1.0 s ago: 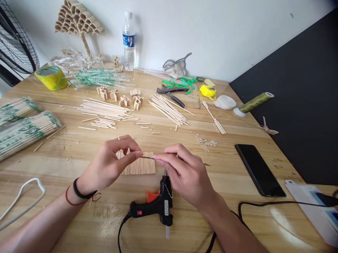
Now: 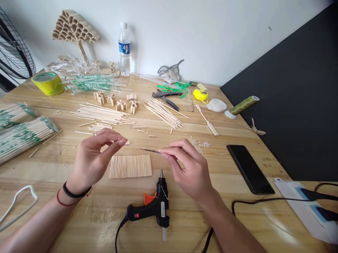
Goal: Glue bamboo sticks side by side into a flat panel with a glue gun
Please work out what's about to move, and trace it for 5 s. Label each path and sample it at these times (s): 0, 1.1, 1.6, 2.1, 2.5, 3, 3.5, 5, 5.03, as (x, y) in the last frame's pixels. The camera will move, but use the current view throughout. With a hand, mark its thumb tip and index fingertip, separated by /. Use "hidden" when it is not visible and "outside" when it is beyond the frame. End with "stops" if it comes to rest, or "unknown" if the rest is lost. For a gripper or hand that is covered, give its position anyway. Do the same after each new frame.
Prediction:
purple thread snips: (164, 153) (159, 158) (170, 156) (171, 156) (162, 155) (160, 157) (171, 158) (166, 160) (170, 160)
left hand: (126, 142)/(128, 147) (128, 144)/(129, 152) (137, 151)/(143, 153) (136, 153)/(142, 154) (131, 146)/(134, 150) (135, 151)/(134, 158) (129, 144)/(130, 150) (134, 149)/(139, 155) (134, 151)/(140, 156)
right hand: (167, 153)/(159, 155) (163, 158)/(154, 158) (171, 156)/(157, 155) (168, 156)/(158, 156) (167, 155)/(159, 155) (163, 158)/(156, 156) (166, 154)/(159, 154) (170, 160)/(158, 163) (170, 162)/(158, 164)

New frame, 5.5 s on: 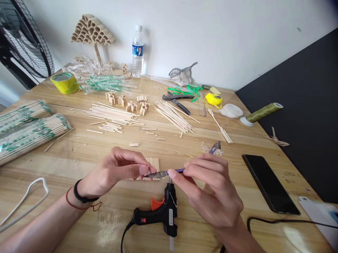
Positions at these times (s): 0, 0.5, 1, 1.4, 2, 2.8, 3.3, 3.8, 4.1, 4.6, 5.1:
purple thread snips: (182, 170) (178, 164) (176, 166) (177, 165) (176, 169) outside outside (205, 157) (161, 138) (160, 124) (138, 150)
left hand: (151, 169)/(154, 175) (150, 171)/(150, 178) (145, 160)/(141, 173) (147, 161)/(143, 173) (137, 152)/(134, 162) (191, 143)/(174, 155) (230, 146)/(226, 139) (197, 177)/(185, 177) (139, 175)/(151, 161) (122, 135)/(129, 127) (127, 134)/(126, 142)
right hand: (177, 170)/(169, 178) (169, 172)/(164, 176) (169, 173)/(159, 174) (168, 172)/(163, 174) (170, 175)/(162, 173) outside outside (221, 149)/(220, 134) (179, 130)/(186, 122) (174, 130)/(179, 128) (149, 150)/(147, 139)

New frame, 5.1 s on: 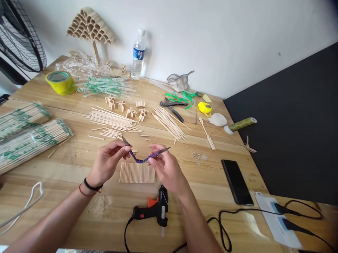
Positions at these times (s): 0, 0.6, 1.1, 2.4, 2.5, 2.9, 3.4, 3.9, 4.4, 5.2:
purple thread snips: (141, 160) (144, 168) (143, 168) (164, 159) (166, 159) (166, 158) (153, 157) (156, 162) (150, 166) (156, 156)
left hand: (132, 148)/(131, 153) (139, 161)/(139, 168) (138, 164)/(141, 171) (136, 166)/(137, 171) (137, 170)/(136, 175) (134, 176)/(133, 184) (144, 165)/(147, 170) (142, 168)/(150, 159) (141, 170)/(144, 169) (143, 168)/(149, 161)
right hand: (150, 160)/(147, 149) (154, 167)/(146, 148) (152, 172)/(140, 149) (166, 161)/(160, 145) (169, 161)/(164, 145) (169, 161)/(163, 147) (156, 161)/(149, 150) (153, 167)/(157, 158) (149, 170)/(151, 161) (159, 156)/(161, 138)

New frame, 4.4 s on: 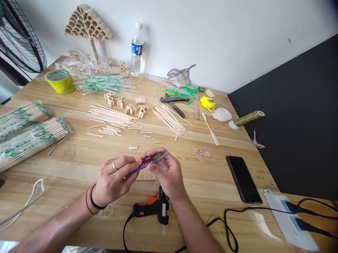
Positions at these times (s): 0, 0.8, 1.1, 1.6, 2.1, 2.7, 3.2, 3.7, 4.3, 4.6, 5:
purple thread snips: (148, 162) (155, 151) (210, 130) (223, 129) (224, 135) stops
black hot glue gun: (160, 207) (160, 207) (160, 207) (159, 209) (158, 204) (155, 172) (157, 177) (161, 166) (171, 166) (160, 170) (157, 169)
left hand: (138, 166)/(141, 165) (141, 164)/(147, 157) (147, 175)/(146, 184) (152, 212)/(156, 204) (143, 212)/(156, 201) (153, 183)/(145, 173) (153, 186)/(144, 175) (155, 183)/(149, 164) (145, 164)/(144, 168) (150, 170)/(144, 175) (147, 168)/(147, 171)
right hand: (146, 165)/(149, 156) (156, 150)/(159, 132) (207, 121)/(205, 115) (212, 125)/(215, 122) (222, 122)/(226, 120) (169, 166)/(162, 156) (165, 170)/(161, 159) (148, 186)/(147, 158) (159, 164)/(159, 164) (154, 169)/(152, 167) (155, 170)/(152, 164)

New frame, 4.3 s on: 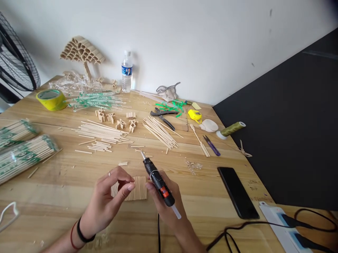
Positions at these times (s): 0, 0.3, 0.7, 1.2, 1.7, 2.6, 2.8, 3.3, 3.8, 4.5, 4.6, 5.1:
black hot glue gun: (158, 183) (148, 189) (145, 187) (142, 174) (141, 176) (143, 175) (143, 175) (145, 172) (168, 160) (183, 158) (184, 158) (181, 162)
left hand: (132, 183)/(131, 188) (137, 190)/(132, 195) (135, 187)/(134, 191) (138, 187)/(137, 186) (130, 180)/(136, 179) (129, 180)/(133, 181) (136, 186)/(137, 184) (114, 170)/(115, 181) (115, 160)/(110, 172) (136, 199)/(144, 178) (138, 197)/(146, 180) (130, 190)/(134, 166)
right hand: (147, 182)/(147, 182) (143, 187)/(141, 186) (144, 188)/(140, 182) (153, 183)/(145, 165) (150, 183)/(144, 168) (151, 183)/(145, 168) (151, 183)/(145, 168) (151, 181)/(149, 167) (163, 176)/(156, 162) (178, 167)/(169, 160) (179, 167)/(170, 161) (170, 170)/(166, 166)

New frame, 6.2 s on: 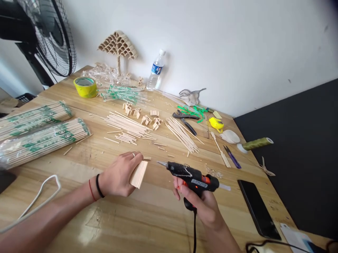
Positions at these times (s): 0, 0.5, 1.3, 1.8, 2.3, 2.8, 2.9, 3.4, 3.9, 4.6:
black hot glue gun: (193, 180) (182, 200) (180, 201) (181, 201) (182, 202) (183, 197) (182, 196) (180, 203) (180, 203) (182, 201)
left hand: (132, 182)/(138, 171) (137, 184)/(139, 173) (138, 183)/(141, 172) (139, 183)/(141, 173) (139, 184)/(141, 173) (140, 184)/(141, 173) (139, 184)/(141, 173) (140, 186)/(142, 176) stops
right hand: (181, 185)/(178, 190) (170, 207)/(170, 212) (164, 208)/(168, 212) (163, 205)/(166, 211) (162, 205)/(167, 211) (172, 206)/(170, 209) (172, 206)/(169, 210) (168, 209)/(170, 216) (167, 210)/(168, 215) (164, 208)/(168, 211)

